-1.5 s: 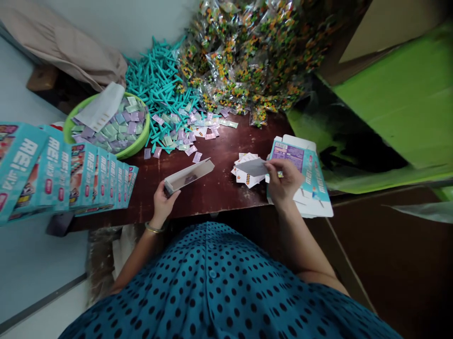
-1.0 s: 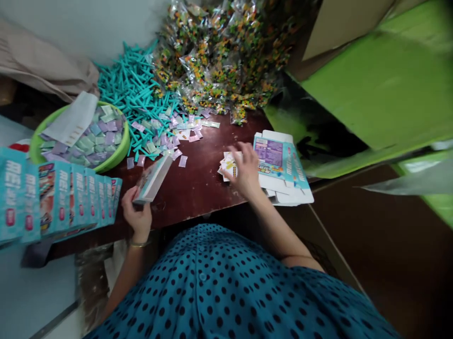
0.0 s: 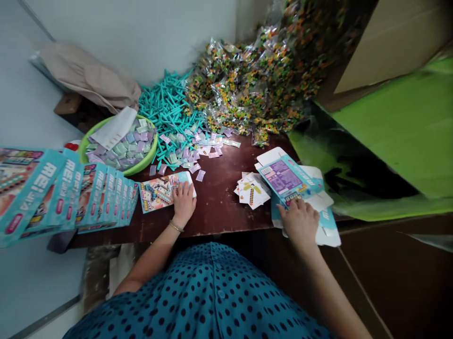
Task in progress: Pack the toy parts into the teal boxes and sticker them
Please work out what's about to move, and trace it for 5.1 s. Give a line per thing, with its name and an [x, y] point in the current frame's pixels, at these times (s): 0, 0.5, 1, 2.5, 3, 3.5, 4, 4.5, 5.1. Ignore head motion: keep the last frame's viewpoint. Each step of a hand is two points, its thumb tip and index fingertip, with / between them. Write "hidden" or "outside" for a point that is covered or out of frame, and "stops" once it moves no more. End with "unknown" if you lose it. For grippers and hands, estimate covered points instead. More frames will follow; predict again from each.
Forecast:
teal toy box: [165, 191] [157, 196] [170, 194] [170, 194] [170, 194] [170, 194] [170, 194] [170, 194] [170, 198]
clear bag of colourful bricks: hidden hidden [235, 115] [225, 171] [213, 176] [204, 186] [212, 185] [210, 186] [213, 174]
teal plastic tool: hidden hidden hidden [228, 165] [219, 181] [209, 187] [212, 181] [205, 185] [203, 193]
black studded plate: hidden hidden hidden hidden hidden [333, 166] [280, 180] [222, 194] [219, 175]
left hand: [198, 196]/[195, 184] [136, 201]/[145, 195] [156, 169]/[151, 162] [222, 162]/[224, 161] [216, 172]/[216, 171] [205, 182]/[206, 180] [213, 178]/[218, 185] [214, 184]/[215, 182] [175, 183]/[172, 181]
right hand: [282, 203]/[288, 197] [219, 118]/[227, 110] [244, 116]/[243, 122] [313, 151]/[317, 158] [326, 159]/[331, 166] [337, 165]/[359, 163] [223, 208]/[208, 201] [221, 195]/[224, 183] [217, 175]/[219, 171]

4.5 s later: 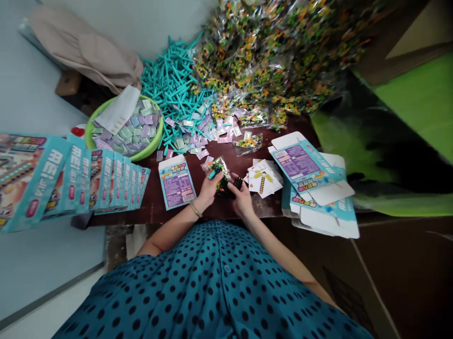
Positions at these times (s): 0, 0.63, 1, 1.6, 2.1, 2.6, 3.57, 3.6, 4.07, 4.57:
teal toy box: [177, 183] [177, 186] [199, 208] [195, 180] [198, 178] [192, 182] [196, 183] [199, 184] hidden [15, 197]
clear bag of colourful bricks: [218, 174] [222, 162] [219, 188] [210, 183] [200, 178] hidden hidden hidden hidden hidden
teal plastic tool: [213, 173] [210, 182] [209, 187] hidden hidden hidden hidden hidden hidden hidden
black studded plate: [231, 184] [229, 163] [219, 180] hidden hidden hidden hidden hidden hidden hidden
left hand: [223, 172]/[224, 171] [181, 170]/[179, 169] [207, 202]/[208, 198] [195, 188]/[175, 167] [172, 166]/[178, 162] [180, 170]/[184, 164] [199, 194]/[191, 183] [199, 195]/[191, 185] outside unknown
right hand: [229, 185]/[233, 172] [227, 163]/[229, 159] [217, 187]/[216, 182] [205, 184]/[198, 169] [216, 159]/[204, 151] [202, 171]/[187, 166] [206, 177]/[196, 162] [208, 177]/[202, 158] [236, 186]/[231, 175] [299, 180]/[305, 171]

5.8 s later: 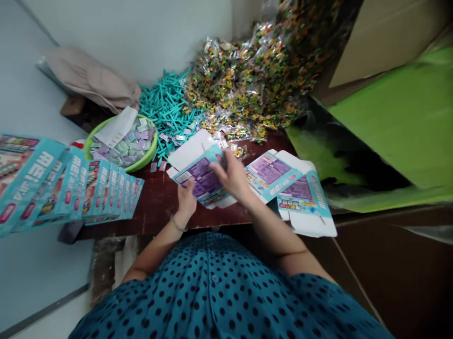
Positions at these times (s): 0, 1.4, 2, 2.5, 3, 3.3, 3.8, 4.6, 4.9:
teal toy box: [202, 172] [189, 216] [187, 219] [171, 199] [179, 191] [168, 192] [173, 185] [168, 187] [169, 186]
teal toy box: [271, 174] [271, 174] [271, 174] [271, 174] [271, 174] [271, 174] [271, 174] [293, 182] [289, 176]
small purple sachet: hidden [198, 169] [198, 169] [198, 169] [198, 169] [207, 169] [217, 171] stops
left hand: [192, 182]/[193, 168] [175, 196]/[179, 187] [168, 202]/[173, 200] [141, 192]/[149, 186] [209, 208]/[206, 192] [193, 192]/[196, 184] [164, 190]/[169, 181] [191, 201]/[193, 193] [190, 199]/[193, 191]
right hand: [214, 161]/[218, 153] [186, 189]/[184, 191] [193, 196]/[189, 192] [179, 204]/[177, 183] [212, 162]/[208, 161] [208, 177]/[205, 176] [199, 184]/[193, 176] [277, 203]/[274, 193] [222, 147]/[220, 147]

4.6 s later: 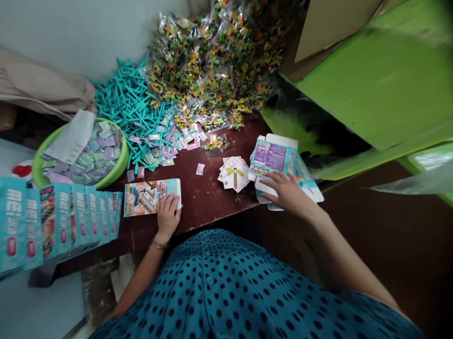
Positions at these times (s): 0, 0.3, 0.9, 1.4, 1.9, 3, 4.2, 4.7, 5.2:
teal toy box: [151, 197] [152, 195] [154, 196] [144, 201] [143, 197] [149, 203] [148, 205] [152, 193] [149, 200]
white picture card: hidden hidden [181, 158] [188, 165] [193, 162] [224, 153] hidden hidden hidden
clear bag of colourful bricks: [215, 144] [215, 144] [215, 144] [215, 144] [215, 144] [215, 144] [215, 144] [215, 144] [171, 187]
left hand: [179, 205]/[180, 196] [178, 203]/[179, 194] [178, 204]/[180, 194] [161, 210]/[162, 201] [156, 206]/[157, 197] [174, 219]/[174, 211] [103, 214]/[116, 205] [139, 203]/[145, 194] [166, 175]/[168, 173]
right hand: [263, 188]/[259, 179] [201, 141]/[199, 142] [187, 164]/[189, 158] [193, 161]/[194, 159] [196, 156]/[203, 162] [228, 163]/[226, 168] [154, 205]/[146, 188] [199, 157]/[190, 148] [176, 160]/[175, 156]

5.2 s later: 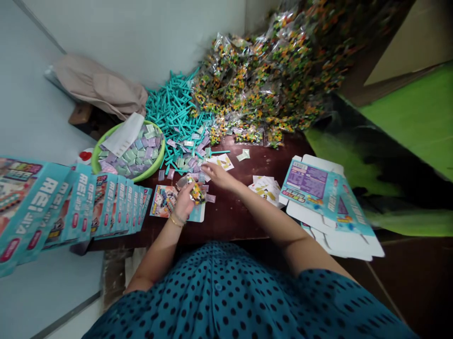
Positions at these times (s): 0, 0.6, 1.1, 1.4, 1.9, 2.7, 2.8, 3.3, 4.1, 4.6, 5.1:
teal toy box: [173, 203] [173, 203] [173, 203] [173, 203] [173, 203] [170, 200] [174, 199] [187, 190] [209, 200] [207, 208] [207, 209]
clear bag of colourful bricks: [195, 192] [200, 172] [215, 185] [221, 189] [207, 195] [191, 197] [200, 202] [186, 192] hidden hidden hidden
teal plastic tool: hidden [198, 170] [220, 183] [225, 191] [211, 203] [196, 206] [201, 204] hidden hidden hidden hidden
black studded plate: hidden hidden hidden [241, 181] [210, 186] [192, 193] [202, 196] hidden hidden hidden hidden
left hand: [196, 182]/[197, 180] [204, 167]/[211, 166] [222, 180]/[226, 174] [222, 183]/[226, 181] [210, 189]/[210, 187] [180, 197]/[182, 186] [196, 201]/[198, 191] [179, 194]/[184, 183] [196, 195]/[197, 188] [202, 204]/[209, 199] [198, 205]/[208, 195]
right hand: [207, 169]/[206, 165] [213, 177]/[207, 174] [371, 162]/[380, 165] [250, 170]/[251, 167] [215, 200]/[209, 194] [196, 202]/[193, 196] [195, 204]/[196, 199] [202, 191]/[198, 179] [222, 189]/[215, 176] [225, 207]/[207, 204] [218, 204]/[206, 200]

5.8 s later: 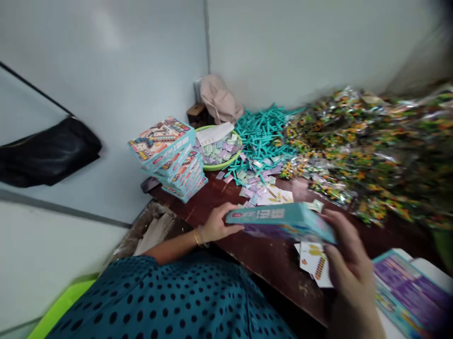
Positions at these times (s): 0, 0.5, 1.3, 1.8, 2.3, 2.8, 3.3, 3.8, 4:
teal toy box: [277, 222] [160, 130] [164, 128] stops
teal toy box: [412, 294] [412, 294] [433, 300] [260, 214] [237, 237] [241, 241] [244, 245] [238, 208] [227, 224]
left hand: [242, 228]/[238, 210] [161, 157]/[142, 135] [308, 247]/[313, 251] [254, 210]/[249, 198] [227, 207]/[229, 202] [236, 211]/[241, 207] [236, 218]/[238, 219] [215, 190]/[217, 183] [226, 220]/[230, 210]
right hand: [320, 239]/[324, 214] [298, 254]/[292, 241] [369, 318]/[355, 288] [267, 224]/[282, 209] [256, 219]/[251, 227] [244, 216]/[241, 212] [259, 221]/[253, 220] [235, 233]/[245, 213] [225, 224]/[226, 210]

